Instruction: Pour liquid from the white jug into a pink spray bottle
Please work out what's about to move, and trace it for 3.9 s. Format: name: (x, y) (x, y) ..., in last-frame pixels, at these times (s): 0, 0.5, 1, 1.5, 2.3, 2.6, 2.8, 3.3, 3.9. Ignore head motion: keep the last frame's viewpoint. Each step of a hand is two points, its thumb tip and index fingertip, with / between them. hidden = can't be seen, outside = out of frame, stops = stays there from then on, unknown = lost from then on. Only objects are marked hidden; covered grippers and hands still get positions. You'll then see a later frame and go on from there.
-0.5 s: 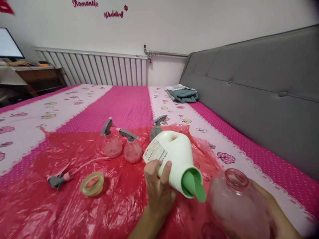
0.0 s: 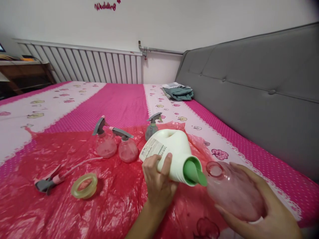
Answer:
white jug with green spout: (170, 155) (171, 154) (171, 153) (171, 152) (168, 152) (168, 153) (167, 153) (165, 153) (164, 154)
open translucent pink bottle: (234, 191) (238, 185) (239, 181) (242, 176) stops
left hand: (173, 168)/(170, 155) (174, 168)/(170, 153) (175, 166)/(170, 151) (174, 165)/(169, 151) (174, 165)/(166, 152) (173, 166)/(164, 153) (173, 167)/(163, 155) (172, 167)/(160, 155) (171, 166)/(158, 155)
right hand: (218, 197)/(232, 166) (223, 190)/(236, 162) (226, 188)/(236, 157) (232, 183)/(238, 152) (238, 181)/(238, 151) (236, 181)/(236, 150) (237, 183)/(235, 149) (234, 184)/(232, 149) (232, 182)/(232, 148)

